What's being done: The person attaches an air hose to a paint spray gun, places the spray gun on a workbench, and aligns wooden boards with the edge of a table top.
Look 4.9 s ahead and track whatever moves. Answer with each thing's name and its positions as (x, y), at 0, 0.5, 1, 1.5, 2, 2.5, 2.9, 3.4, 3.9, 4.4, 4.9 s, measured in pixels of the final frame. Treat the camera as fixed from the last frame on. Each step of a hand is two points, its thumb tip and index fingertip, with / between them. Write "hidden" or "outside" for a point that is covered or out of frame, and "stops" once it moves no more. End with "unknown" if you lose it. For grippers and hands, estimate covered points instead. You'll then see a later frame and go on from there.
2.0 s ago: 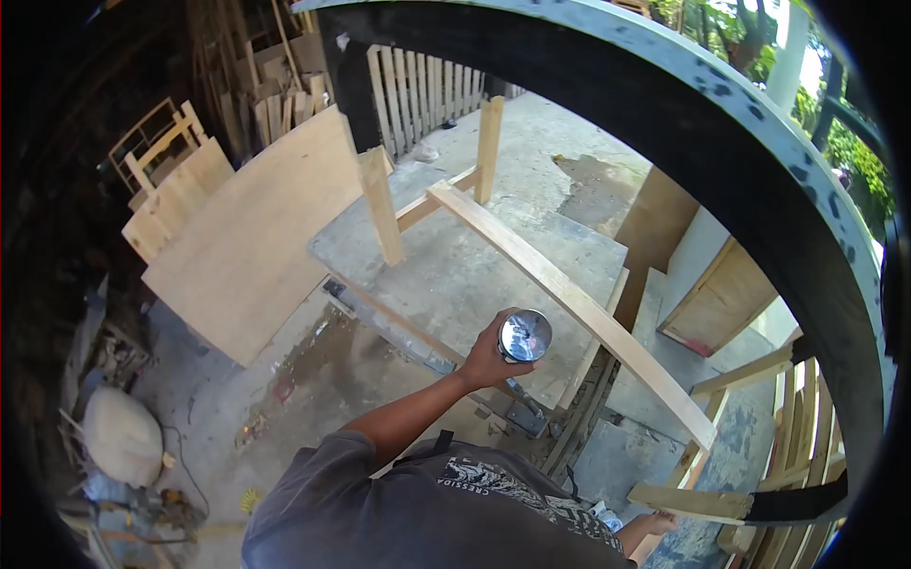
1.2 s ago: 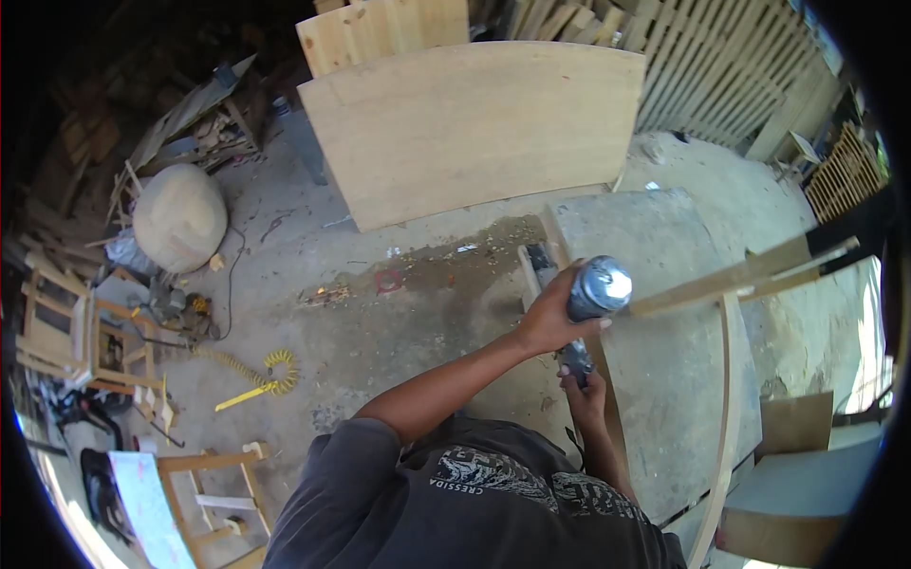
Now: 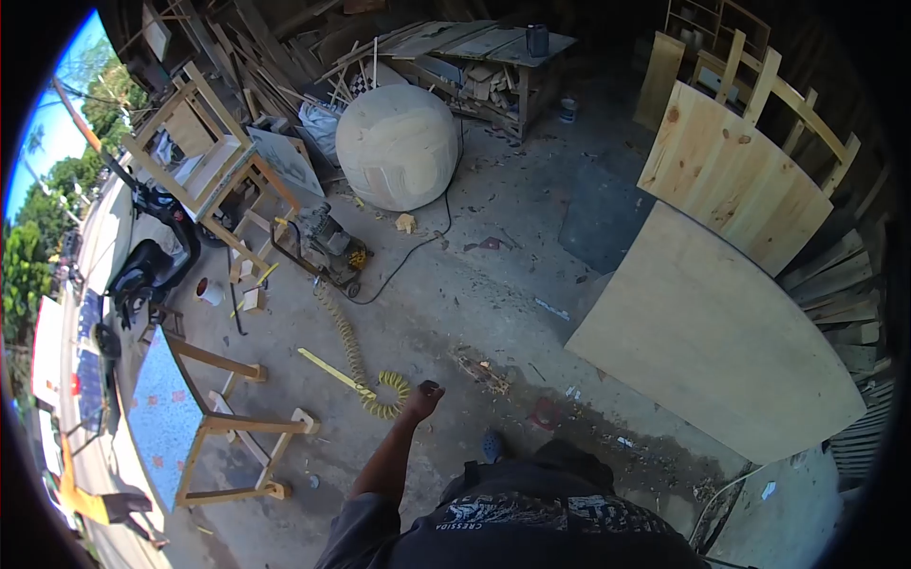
dark plastic jerry can: (537, 40) (537, 40) (537, 40) (537, 40) (542, 52) (513, 90) (477, 140) (410, 244) (415, 489) outside outside
left hand: (445, 392)/(438, 389) (414, 243)/(407, 249) (415, 227)/(412, 238) (452, 84)/(450, 88) (477, 145)/(479, 154) (509, 180)/(512, 190) (524, 234)/(529, 237) (546, 315)/(549, 319) (599, 418)/(600, 413) (639, 538)/(637, 533) outside
right hand: (638, 465)/(635, 467) (577, 300)/(576, 304) (534, 140)/(535, 144) (530, 59)/(531, 61) (547, 34)/(543, 30) (496, 56)/(494, 55) (486, 92)/(487, 91) (413, 229)/(409, 225) (418, 486)/(408, 482) outside outside

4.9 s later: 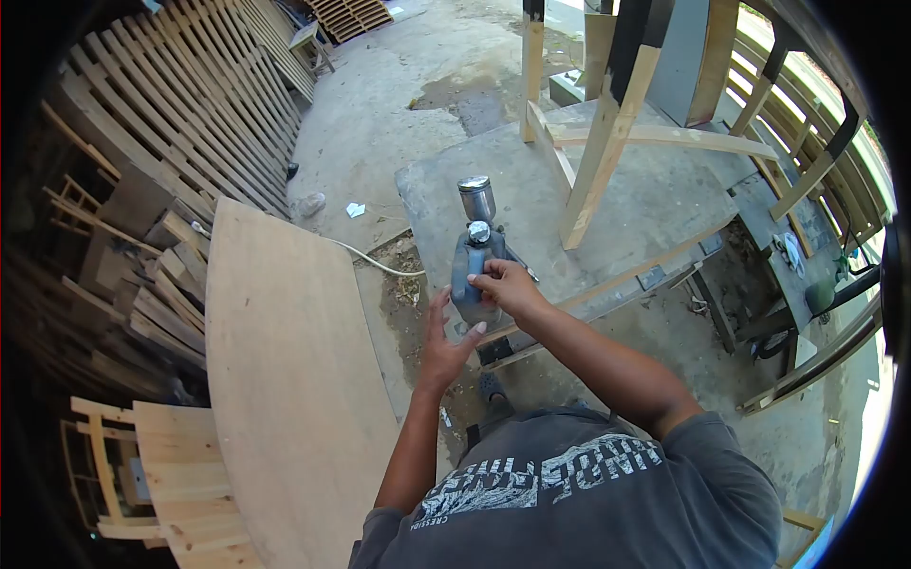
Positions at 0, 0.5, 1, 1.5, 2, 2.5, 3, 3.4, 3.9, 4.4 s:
metal paint spray gun: (480, 211) (480, 211) (485, 218) (598, 326) outside outside outside outside outside hidden
left hand: (475, 326)/(451, 297) (447, 283)/(443, 258) (453, 244)/(451, 221) (522, 355)/(542, 345) (623, 549)/(624, 545) outside outside outside outside outside
right hand: (472, 273)/(477, 280) (510, 235)/(513, 234) (490, 245)/(496, 246) (576, 375)/(592, 358) outside outside outside outside outside unknown

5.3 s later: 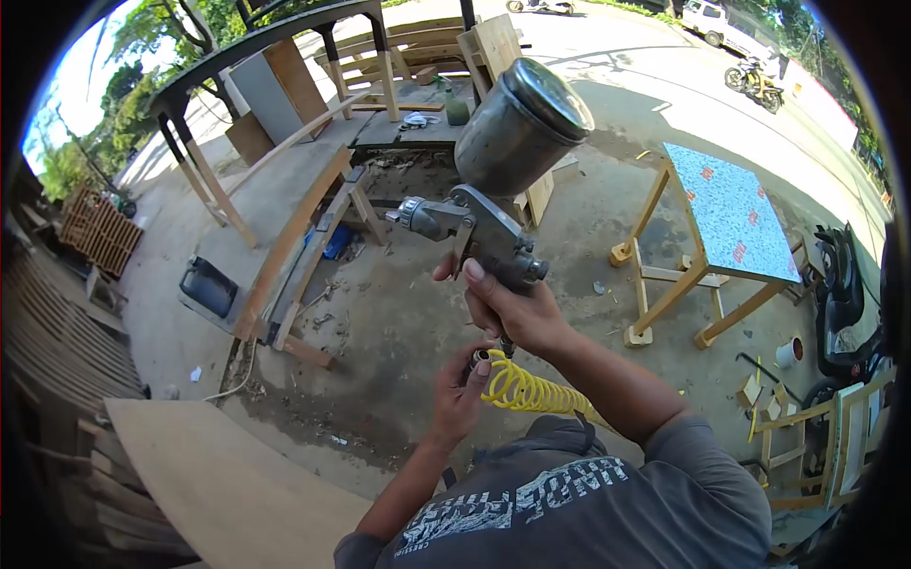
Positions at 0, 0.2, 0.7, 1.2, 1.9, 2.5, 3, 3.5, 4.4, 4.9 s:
metal paint spray gun: (495, 199) (453, 149) (424, 66) (349, 68) (288, 70) (252, 162) (211, 244) (223, 250) stops
yellow coiled air hose: (534, 391) (517, 359) (489, 267) (453, 229) (405, 204) (365, 205) (312, 269) (326, 279) (365, 315) (365, 315)
left hand: (486, 362)/(488, 343) (450, 302)/(459, 292) (414, 178)/(427, 176) (357, 156)/(371, 155) (295, 133)/(309, 132) (281, 205)/(280, 206) (243, 420)/(250, 424) (197, 425)/(203, 430) (139, 352)/(144, 354) (147, 323)/(149, 325)
right hand: (470, 264)/(450, 273) (434, 180)/(412, 202) (414, 78)/(394, 97) (339, 73)/(329, 89) (278, 78)/(271, 96) (254, 168)/(256, 174) (213, 256)/(218, 259) (221, 260)/(228, 263) (155, 235)/(162, 231) (155, 235)/(157, 235)

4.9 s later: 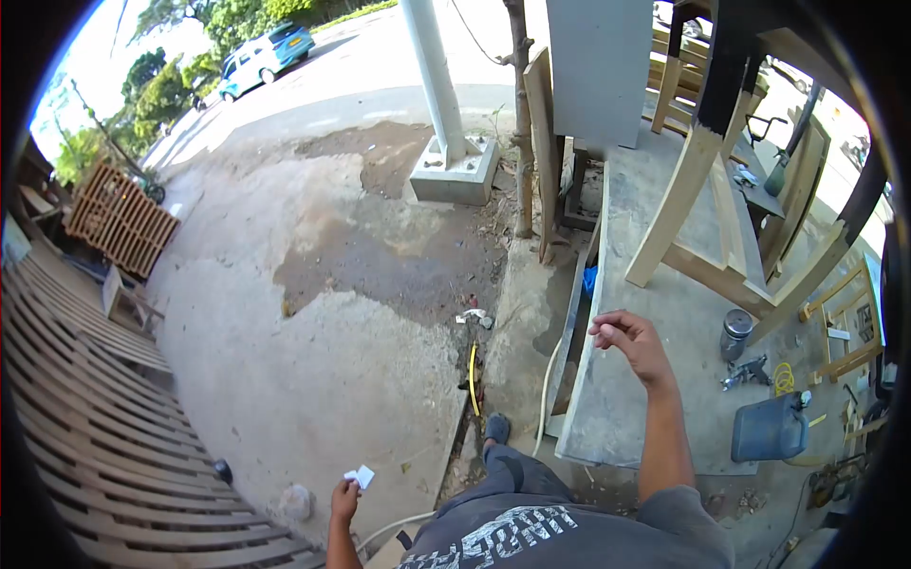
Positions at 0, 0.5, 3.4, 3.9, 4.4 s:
left hand: (359, 486)/(360, 485) (340, 341)/(341, 347) (429, 205)/(428, 212) unknown
right hand: (606, 328)/(599, 324) (459, 162)/(459, 162) outside unknown

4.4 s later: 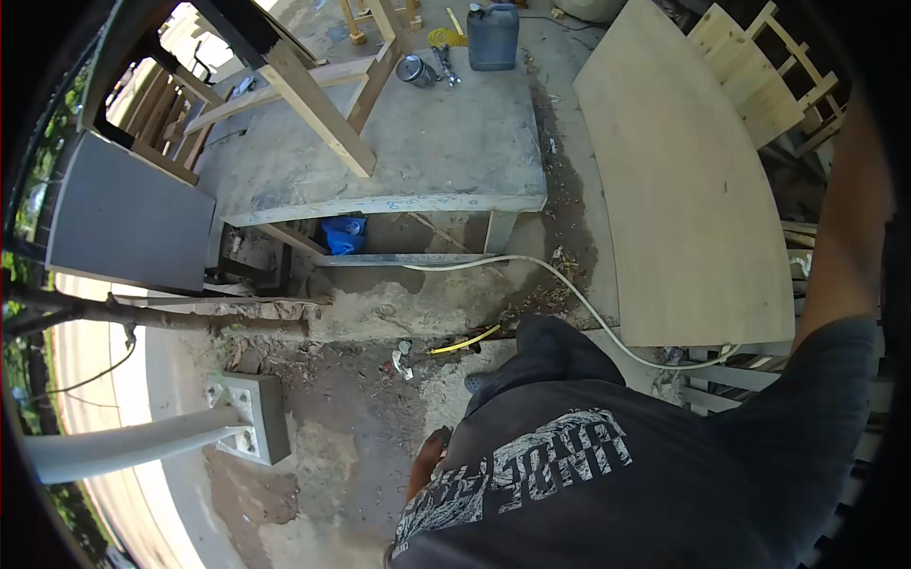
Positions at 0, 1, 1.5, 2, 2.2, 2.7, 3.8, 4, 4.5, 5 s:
long wooden boards with black edge: hidden (718, 145) (659, 44) outside outside outside outside outside outside outside
left hand: (458, 437)/(457, 434) (601, 159)/(597, 164) (617, 32)/(617, 39) (528, 10)/(525, 17) (510, 19)/(507, 26) outside outside outside outside outside

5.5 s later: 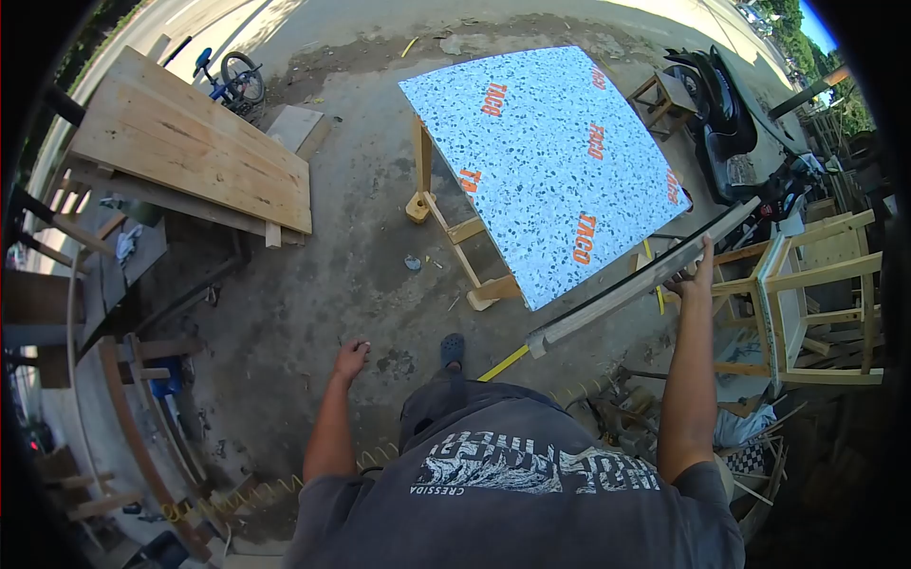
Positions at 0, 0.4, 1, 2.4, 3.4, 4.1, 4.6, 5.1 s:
long wooden boards with black edge: (648, 277) (676, 303) (564, 306) (460, 152) (475, 176) stops
left hand: (367, 343)/(368, 342) (614, 292)/(623, 263) (577, 387)/(612, 376) (410, 134)/(451, 123) (430, 144)/(471, 139) (429, 147)/(476, 139) (357, 286)/(374, 293) (344, 266)/(355, 269)
right hand: (705, 234)/(687, 256) (718, 293)/(683, 301) (657, 362)/(636, 344) (369, 416)/(364, 410) (316, 406)/(310, 403) (303, 399)/(299, 398) (262, 390)/(261, 389) (222, 406)/(223, 404)

